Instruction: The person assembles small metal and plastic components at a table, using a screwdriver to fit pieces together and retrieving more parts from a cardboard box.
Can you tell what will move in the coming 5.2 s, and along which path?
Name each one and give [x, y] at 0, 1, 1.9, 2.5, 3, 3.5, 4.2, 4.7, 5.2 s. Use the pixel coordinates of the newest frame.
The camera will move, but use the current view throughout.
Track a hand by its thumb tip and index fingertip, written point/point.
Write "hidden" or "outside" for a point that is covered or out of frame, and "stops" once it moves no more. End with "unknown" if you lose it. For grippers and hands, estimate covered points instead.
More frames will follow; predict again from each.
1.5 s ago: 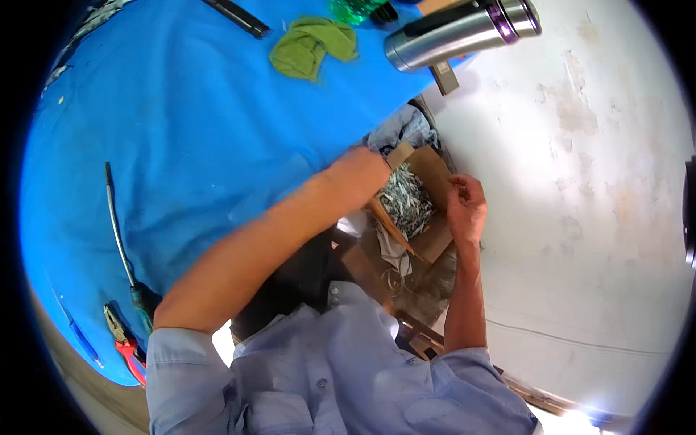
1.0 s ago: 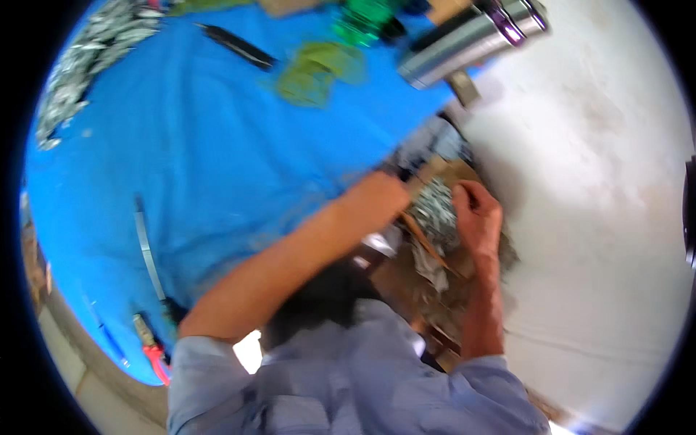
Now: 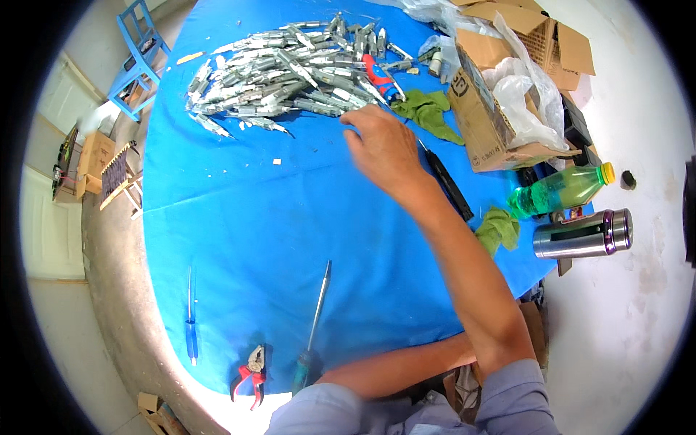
long screwdriver with dark green handle: [312, 332] [312, 332] [312, 332] [312, 332] [312, 332] [293, 315] [342, 354] [329, 388] [336, 391]
slim silver metal component: hidden [390, 198] [475, 336] [444, 375] [396, 363] [392, 351] stops
left hand: [509, 335]/[519, 337] [502, 341]/[499, 341] [488, 328]/[490, 322] [415, 364]/[423, 348] [307, 371]/[305, 364] [279, 351]/[264, 334] [299, 388]/[293, 370] [287, 416]/[283, 400] [292, 416]/[291, 402]
right hand: [352, 131]/[347, 125] [405, 223]/[408, 222] [481, 350]/[473, 323] [436, 396]/[433, 365] [391, 378]/[384, 366] [390, 366]/[381, 354] [395, 362]/[383, 356] stops

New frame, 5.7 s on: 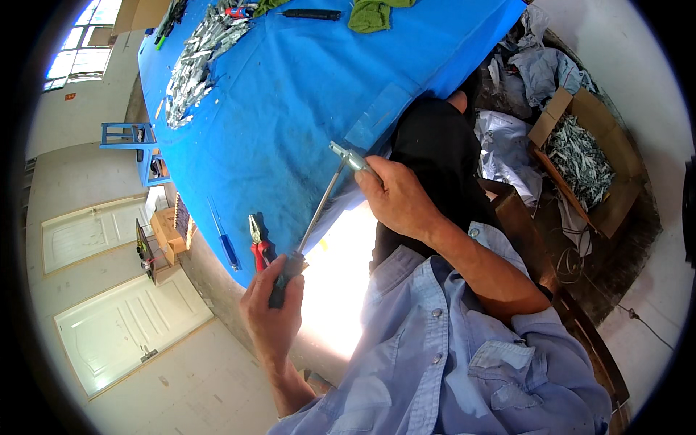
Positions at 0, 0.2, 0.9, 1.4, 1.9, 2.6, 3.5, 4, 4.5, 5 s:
long screwdriver with dark green handle: [308, 233] [313, 237] [323, 235] [314, 235] [317, 238] [306, 237] [292, 233] [291, 233] [298, 231] [293, 233]
slim silver metal component: [360, 164] [359, 164] [359, 163] [359, 165] [358, 166] [357, 166] [352, 170] [352, 172] [353, 171] [348, 175]
left hand: [293, 278]/[281, 258] [299, 279]/[288, 260] [316, 280]/[303, 258] [302, 275]/[292, 257] [306, 276]/[295, 256] [294, 279]/[284, 259] [270, 272]/[267, 250] [269, 271]/[270, 254] [287, 270]/[278, 254] [279, 272]/[267, 251]
right hand: [359, 175]/[368, 185] [359, 174]/[368, 182] [356, 172]/[367, 179] [356, 175]/[365, 179] [354, 177]/[365, 182] [360, 172]/[364, 196] [353, 176]/[367, 191] [354, 179]/[366, 190] [351, 178]/[364, 190] [347, 184]/[365, 194]

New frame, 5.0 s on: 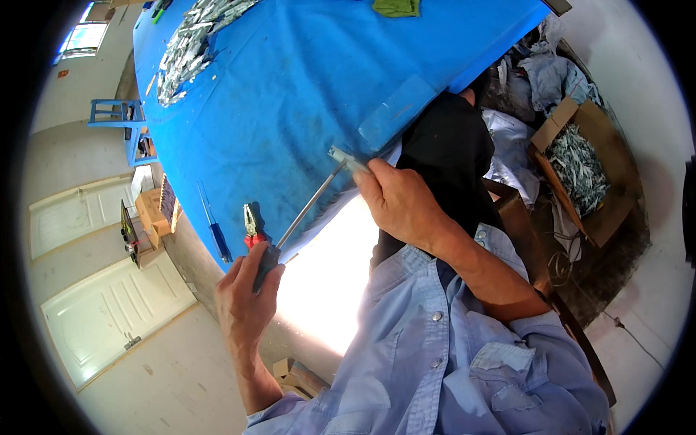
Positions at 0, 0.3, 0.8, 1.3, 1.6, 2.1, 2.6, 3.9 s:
left hand: [277, 268]/[264, 245] [283, 277]/[267, 255] [292, 274]/[281, 256] [290, 262]/[282, 252] [292, 257]/[301, 258] [283, 270]/[270, 254] [290, 270]/[270, 251] [277, 269]/[264, 242]

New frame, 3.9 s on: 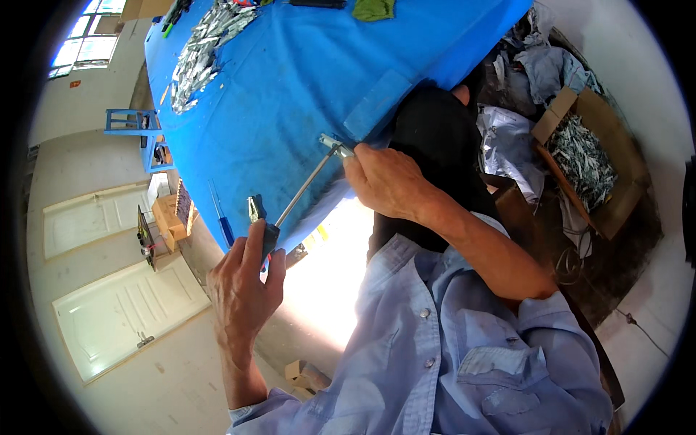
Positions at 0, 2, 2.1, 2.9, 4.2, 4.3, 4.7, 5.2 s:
left hand: [273, 251]/[262, 225] [267, 252]/[264, 219] [268, 253]/[265, 221] [276, 253]/[268, 223] [285, 250]/[279, 227] [288, 250]/[279, 228] [278, 256]/[271, 227] [290, 249]/[281, 225]

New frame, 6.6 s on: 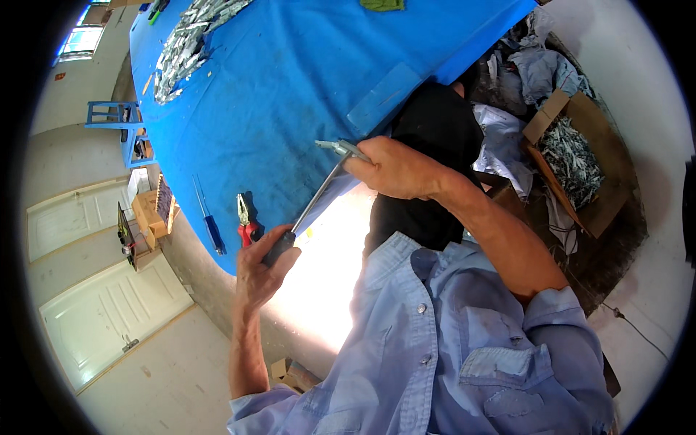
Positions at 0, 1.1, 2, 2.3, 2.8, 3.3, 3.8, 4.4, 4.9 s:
long screwdriver with dark green handle: [306, 212] [298, 186] [321, 221] [319, 220] [310, 221] [309, 223] [308, 225] [309, 223] [292, 213]
slim silver metal component: [350, 150] [373, 141] stops
left hand: [296, 251]/[290, 232] [297, 241]/[284, 218] [313, 266]/[299, 241] [311, 263]/[299, 237] [300, 265]/[288, 241] [297, 264]/[288, 244] [298, 270]/[289, 250] [300, 261]/[290, 241] [275, 248]/[275, 235]
right hand: [348, 163]/[367, 178] [375, 145]/[359, 144] [374, 144]/[383, 132] [368, 151]/[377, 139] stops

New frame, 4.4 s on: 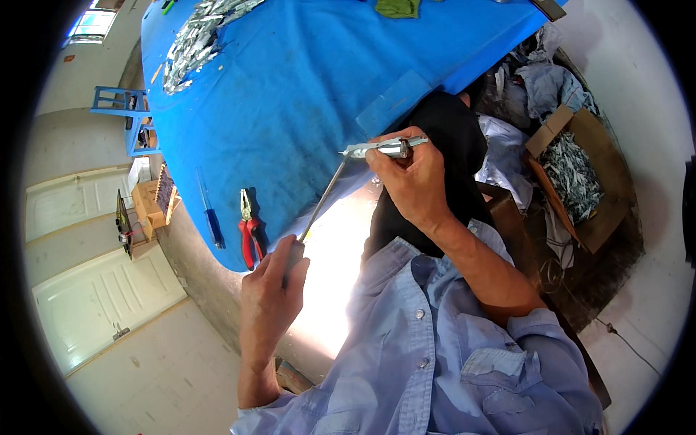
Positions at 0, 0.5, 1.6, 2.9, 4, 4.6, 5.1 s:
long screwdriver with dark green handle: [311, 222] [295, 211] [300, 220] [306, 199] [314, 199] [304, 189] [280, 214]
left hand: [300, 259]/[291, 239] [276, 245]/[276, 232] [290, 259]/[283, 234] [277, 246]/[271, 221] [284, 247]/[278, 222] [266, 227]/[263, 202] [252, 249]/[249, 222]
right hand: [370, 154]/[382, 146] [370, 154]/[379, 144] [377, 131]/[380, 143] [374, 131]/[376, 144] [372, 134]/[378, 141] [380, 145]/[376, 133] [398, 116]/[386, 127]

